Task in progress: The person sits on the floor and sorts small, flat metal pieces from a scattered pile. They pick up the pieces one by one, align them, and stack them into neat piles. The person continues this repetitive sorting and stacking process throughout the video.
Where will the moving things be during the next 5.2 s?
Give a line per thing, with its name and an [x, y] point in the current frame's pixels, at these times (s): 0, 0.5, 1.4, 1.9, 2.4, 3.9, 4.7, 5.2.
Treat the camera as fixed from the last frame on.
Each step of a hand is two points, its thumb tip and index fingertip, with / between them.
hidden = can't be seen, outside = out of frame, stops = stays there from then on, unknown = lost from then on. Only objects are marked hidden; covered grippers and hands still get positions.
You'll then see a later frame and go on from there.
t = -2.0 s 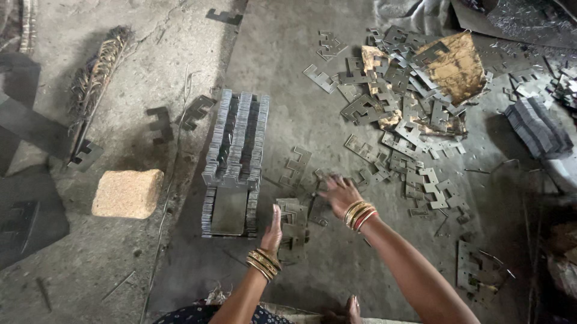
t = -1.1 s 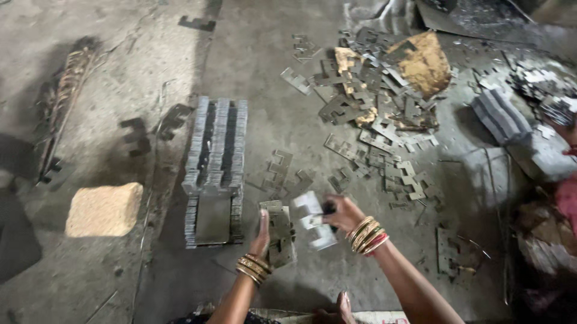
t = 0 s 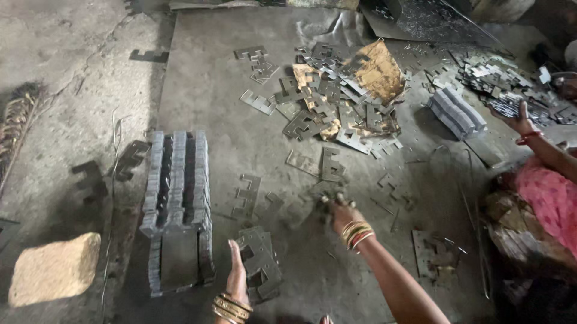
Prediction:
bunch of E-shaped metal plates: [258, 264] [268, 260] [264, 258] [261, 260] [258, 267] [258, 265] [259, 269] [262, 285]
left hand: [231, 250]/[232, 246] [236, 242]/[244, 241] [257, 247]/[268, 238] [252, 241]/[267, 237] [242, 242]/[261, 242] [237, 243]/[256, 238] [236, 245]/[249, 239] [240, 254]/[246, 249]
right hand: [340, 217]/[327, 198] [338, 236]/[338, 227] [330, 229]/[332, 217] [330, 230]/[327, 213] [315, 214]/[297, 200] [293, 226]/[271, 215] [304, 211]/[298, 194] [331, 184]/[318, 167]

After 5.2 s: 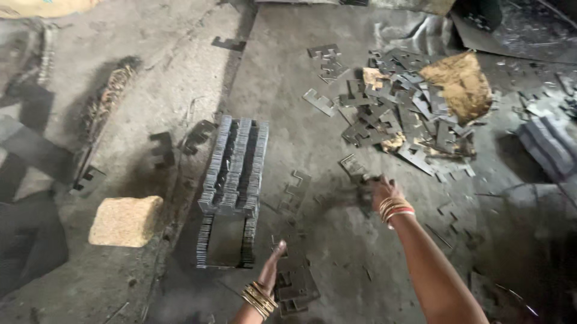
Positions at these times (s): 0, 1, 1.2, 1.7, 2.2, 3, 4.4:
bunch of E-shaped metal plates: [294, 283] [304, 270] [302, 268] [303, 270] [297, 266] [290, 261] [306, 283]
left hand: [280, 249]/[284, 245] [299, 253]/[308, 250] [294, 248]/[302, 244] [290, 242]/[296, 233] [278, 239]/[282, 231] [275, 237]/[286, 239] [276, 248]/[283, 246]
right hand: [380, 201]/[370, 181] [348, 222]/[361, 214] [352, 228]/[358, 219] [363, 270]/[361, 244] [370, 273]/[373, 256] [364, 263]/[354, 247] [317, 301]/[321, 262]

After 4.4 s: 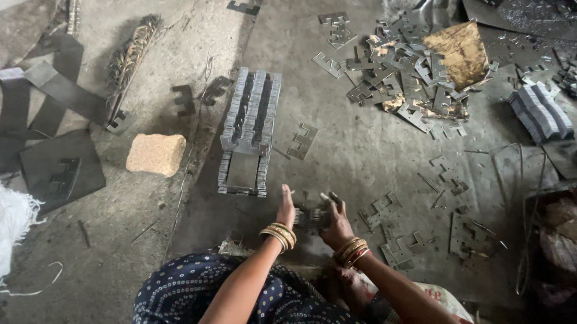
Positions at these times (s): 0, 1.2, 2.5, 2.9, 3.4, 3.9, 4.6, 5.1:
bunch of E-shaped metal plates: [309, 217] [239, 156] hidden hidden hidden hidden hidden hidden
long bent wire hook: [529, 214] [529, 214] [529, 214] [529, 214] [542, 201] [479, 96] [453, 81] [482, 100]
heap of loose E-shaped metal plates: [401, 72] [401, 72] [401, 72] [401, 72] [401, 72] [401, 72] [407, 75] [396, 113]
left hand: [284, 187]/[291, 191] [227, 173]/[214, 163] [277, 166]/[268, 155] [285, 181]/[272, 171] [284, 183]/[270, 172] [279, 192]/[272, 174] [282, 190]/[275, 178] [287, 188]/[279, 174]
right hand: [318, 229]/[324, 195] [246, 166]/[243, 139] [467, 217]/[466, 218] [500, 240]/[507, 249] [515, 249]/[527, 254] [470, 136]/[487, 131] [461, 106]/[464, 106] [487, 118]/[493, 110]

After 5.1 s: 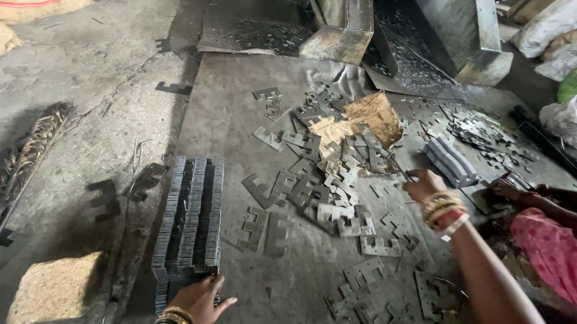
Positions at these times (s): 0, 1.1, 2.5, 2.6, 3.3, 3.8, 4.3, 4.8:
long bent wire hook: [397, 168] [403, 192] [414, 211] [413, 210] [410, 182] [380, 190] [337, 165] [373, 253]
heap of loose E-shaped metal plates: [329, 184] [329, 215] [350, 229] [353, 231] [352, 226] [349, 228] [341, 234] [336, 234]
left hand: [230, 299]/[218, 279] [226, 298]/[214, 277] [259, 320]/[252, 290] outside/[270, 306] [260, 313]/[255, 293] [257, 315]/[250, 295] [255, 310]/[245, 287] [260, 314]/[252, 288]
right hand: [406, 187]/[407, 177] [430, 217]/[431, 198] [415, 231]/[421, 217] [412, 230]/[417, 221] [413, 211]/[411, 201] [392, 224]/[396, 207] [345, 191]/[347, 184] [392, 289]/[399, 256]

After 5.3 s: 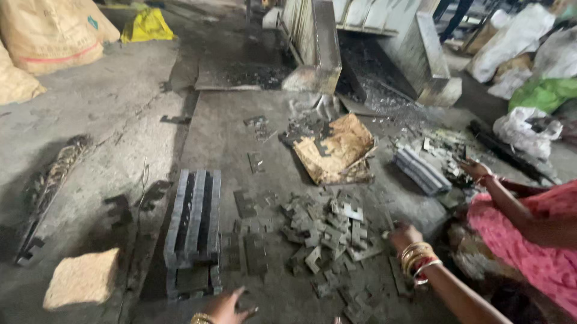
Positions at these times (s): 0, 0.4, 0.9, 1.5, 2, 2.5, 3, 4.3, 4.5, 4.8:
long bent wire hook: [389, 225] [381, 245] [335, 225] [331, 241] [301, 248] [377, 219] [378, 244] stops
heap of loose E-shaped metal plates: [326, 232] [327, 232] [313, 233] [324, 240] [325, 233] [312, 235] stops
left hand: [253, 315]/[245, 293] [258, 309]/[247, 286] [256, 316]/[246, 294] [256, 319]/[246, 299] [274, 323]/[260, 295] [292, 252]/[296, 251] [275, 258]/[273, 268] [271, 262]/[273, 271] [264, 258]/[266, 264] [254, 253]/[257, 254]
right hand: [386, 232]/[393, 231] [393, 277]/[391, 266] [356, 255]/[351, 233] [361, 268]/[358, 252] [341, 278]/[333, 260] [399, 262]/[400, 244] [325, 287]/[332, 279] [317, 289]/[322, 272] [306, 278]/[307, 263] [309, 289]/[323, 268]

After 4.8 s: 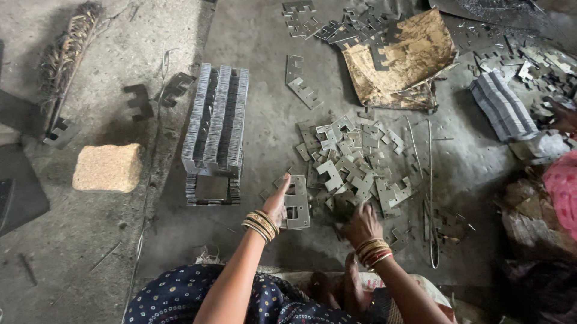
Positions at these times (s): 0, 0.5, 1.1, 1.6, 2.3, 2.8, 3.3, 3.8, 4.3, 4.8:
bunch of E-shaped metal plates: [296, 202] [295, 202] [294, 203] [294, 204] [294, 214] [296, 206] stops
left hand: [287, 178]/[289, 177] [289, 180]/[292, 179] [284, 176]/[294, 185] [287, 177]/[299, 190] [284, 181]/[284, 186] [299, 195]/[287, 187] [290, 181]/[292, 182] [269, 179]/[277, 182] [275, 182]/[272, 177] [271, 185]/[273, 186]
right hand: [338, 223]/[358, 206] [355, 206]/[355, 199] [358, 197]/[370, 196] [360, 200]/[370, 200] [363, 195]/[377, 185] [388, 201]/[393, 198] [364, 188]/[372, 175] [372, 185]/[376, 181] [372, 178]/[378, 178] [357, 188]/[360, 179]

